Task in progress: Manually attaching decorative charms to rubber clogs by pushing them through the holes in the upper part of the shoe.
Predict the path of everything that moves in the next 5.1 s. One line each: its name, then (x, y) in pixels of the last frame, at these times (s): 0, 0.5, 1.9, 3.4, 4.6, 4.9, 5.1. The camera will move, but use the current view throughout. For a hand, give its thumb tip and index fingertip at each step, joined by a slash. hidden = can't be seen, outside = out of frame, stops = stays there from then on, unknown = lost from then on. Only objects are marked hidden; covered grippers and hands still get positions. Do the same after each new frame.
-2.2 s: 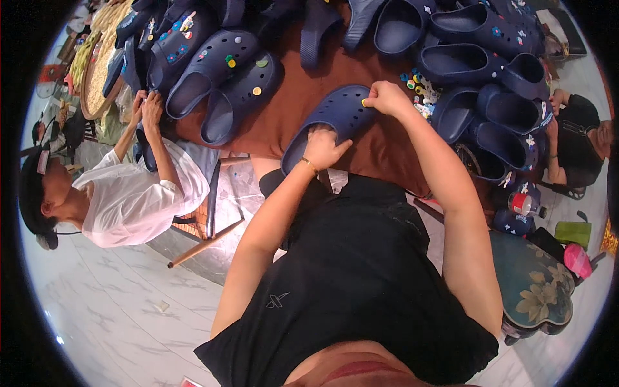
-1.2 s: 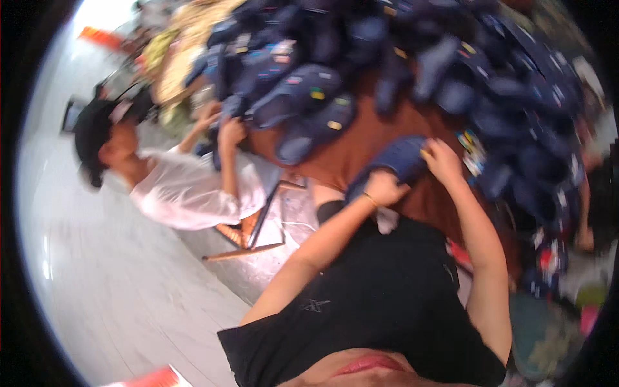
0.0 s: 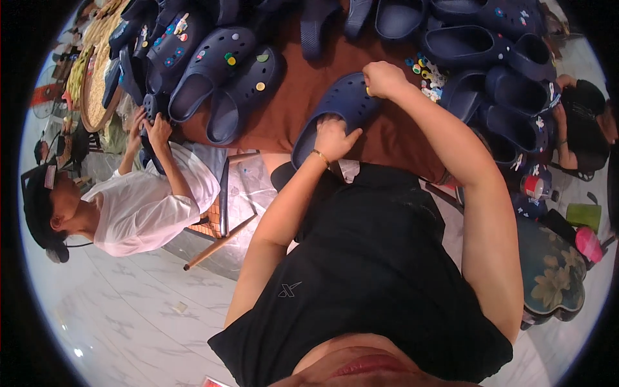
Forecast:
navy rubber clog: (337, 114) (333, 112) (335, 111) (334, 129) (337, 117) (333, 112) (331, 106)
yellow shoe charm: (368, 91) (366, 87) (359, 85) hidden (369, 93) (360, 79) (354, 74)
green and white round charm: hidden hidden hidden (330, 96) (328, 100) (320, 96) (317, 93)
left hand: (362, 132)/(342, 128) (358, 134)/(338, 134) (358, 130)/(339, 136) (362, 142)/(343, 142) (359, 140)/(339, 140) (357, 127)/(340, 129) (356, 124)/(337, 129)
right hand: (370, 89)/(374, 81) (368, 90)/(377, 89) (362, 87)/(376, 77) (334, 98)/(330, 93) (367, 77)/(370, 76) (423, 89)/(425, 85) (420, 87)/(424, 85)

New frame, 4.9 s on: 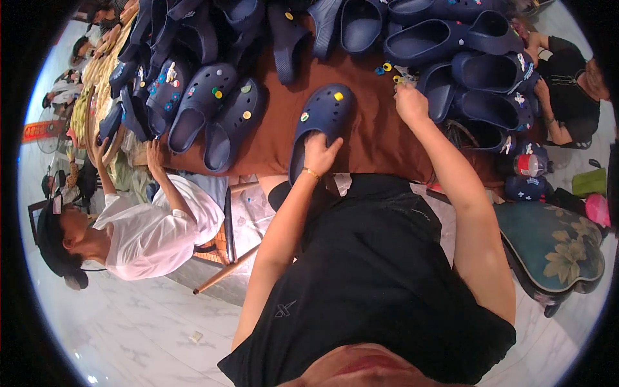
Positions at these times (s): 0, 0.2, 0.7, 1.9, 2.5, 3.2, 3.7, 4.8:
navy rubber clog: (319, 131) (316, 125) (318, 124) (316, 127) (302, 112) outside outside outside
yellow shoe charm: (339, 96) (333, 92) (334, 93) hidden (287, 78) outside hidden hidden
green and white round charm: (305, 117) (302, 115) (303, 116) (302, 117) (281, 120) hidden hidden hidden
left hand: (343, 141)/(327, 146) (341, 138)/(325, 146) (343, 141)/(326, 145) (348, 144)/(330, 148) (325, 114)/(322, 123) (304, 173)/(282, 156) (310, 176)/(294, 159) (323, 137)/(314, 126)
right hand: (401, 95)/(402, 91) (398, 94)/(402, 91) (384, 72)/(385, 70) (339, 111)/(340, 102) (334, 166)/(341, 133) outside/(216, 7) (238, 44)/(239, 45) outside

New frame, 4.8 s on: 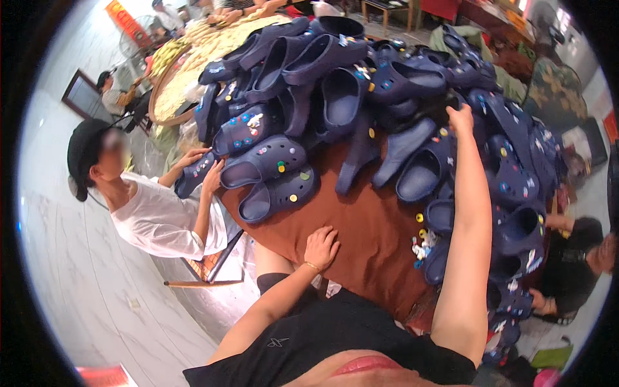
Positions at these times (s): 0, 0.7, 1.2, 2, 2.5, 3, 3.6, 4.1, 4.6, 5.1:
black rubber clog: (433, 108) (415, 117) (414, 120) (429, 116) (462, 120) (345, 233) (344, 240) (340, 238) (341, 239) (340, 230)
left hand: (338, 245)/(335, 233) (337, 247)/(335, 235) (336, 245)/(334, 234) (334, 247)/(332, 236) (333, 239)/(329, 227) (330, 245)/(333, 238) (348, 255)/(355, 243) (348, 254)/(354, 240) (349, 251)/(354, 238) (340, 249)/(341, 247)
right hand: (450, 109)/(465, 104) (441, 99)/(458, 105) (447, 103)/(460, 108) (455, 98)/(472, 106) (508, 105)/(514, 102) (375, 214)/(374, 201) (369, 243)/(366, 238) (372, 223)/(366, 212) (370, 223)/(367, 214) (366, 214)/(368, 210)

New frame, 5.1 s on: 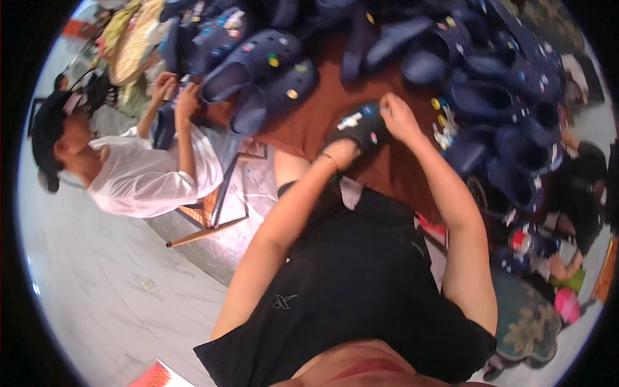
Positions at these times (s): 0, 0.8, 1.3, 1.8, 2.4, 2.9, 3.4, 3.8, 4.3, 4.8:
black rubber clog: (353, 134) (355, 143) (354, 137) (351, 137) (352, 138) (356, 135) (350, 137) (345, 127) (383, 41) (400, 35)
navy rubber clog: (435, 52) (435, 52) (435, 52) (435, 52) (435, 52) (435, 52) (435, 52) (437, 56) (440, 85) (393, 143)
white figure charm: (349, 121) (354, 125) (339, 134) (335, 125) (434, 130) stops
round yellow charm: hidden hidden hidden hidden hidden hidden (448, 26) (449, 29) (440, 42) (385, 92)
left hand: (357, 153)/(357, 152) (362, 158)/(357, 159) (353, 156)/(349, 155) (346, 155)/(343, 151) (352, 154)/(350, 152) (349, 153)/(345, 148) (344, 153)/(348, 149) (347, 143)/(341, 131) (381, 61)/(374, 46) (383, 123)/(379, 89)
right hand: (384, 110)/(385, 105) (372, 112)/(374, 109) (347, 135)/(344, 130) (342, 131)/(342, 123) (376, 153)/(374, 134) (393, 149)/(399, 148) (418, 80)/(420, 87) (418, 77)/(419, 84) (423, 115)/(419, 117) (377, 173)/(374, 176)

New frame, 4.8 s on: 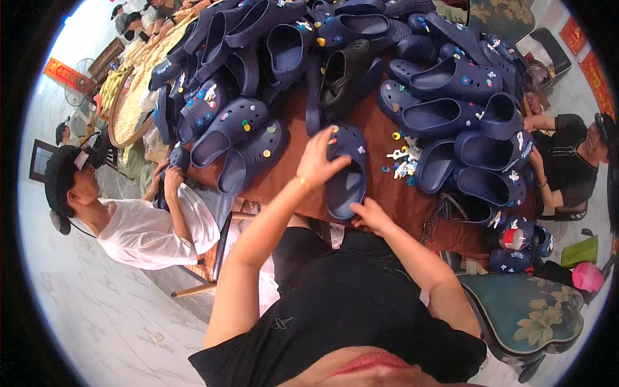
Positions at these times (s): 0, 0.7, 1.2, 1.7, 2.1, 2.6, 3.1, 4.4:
navy rubber clog: (345, 171) (313, 169) (317, 178) (318, 180) (320, 178) (315, 181) (311, 173) (280, 168)
navy rubber clog: (399, 102) (399, 102) (399, 102) (399, 102) (399, 102) (399, 102) (399, 102) (340, 176)
round yellow charm: (335, 129) (320, 139) (331, 146) (332, 147) (334, 147) hidden hidden hidden
left hand: (344, 158)/(334, 127) (319, 184)/(322, 179) (324, 198)/(321, 198) (322, 199)/(318, 200) (321, 198)/(318, 199) (317, 197)/(315, 195) (307, 190)/(310, 182) (289, 187)/(276, 177)
right hand: (351, 205)/(351, 208) (337, 179)/(330, 166) (334, 167)/(336, 159) (327, 164)/(324, 162) (345, 158)/(345, 154) (334, 155)/(331, 148) (395, 148)/(394, 139) (346, 181)/(357, 158)

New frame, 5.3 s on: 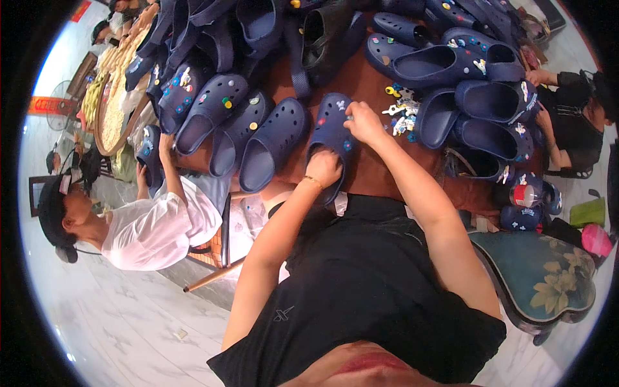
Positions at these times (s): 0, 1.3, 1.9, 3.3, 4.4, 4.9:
navy rubber clog: (274, 143) (274, 143) (274, 143) (274, 143) (317, 153) (324, 156)
navy rubber clog: (331, 143) (329, 153) (326, 150) outside hidden (300, 12)
left hand: (340, 164)/(335, 162) (336, 173)/(329, 174) (333, 173)/(330, 169) (303, 59)/(296, 34) (318, 159)/(323, 152) (326, 140)/(325, 134)
right hand: (347, 123)/(350, 113) (334, 121)/(338, 120) (336, 120)/(344, 118) (298, 32)/(314, 18) (395, 105)/(395, 103) (353, 125)/(350, 123)

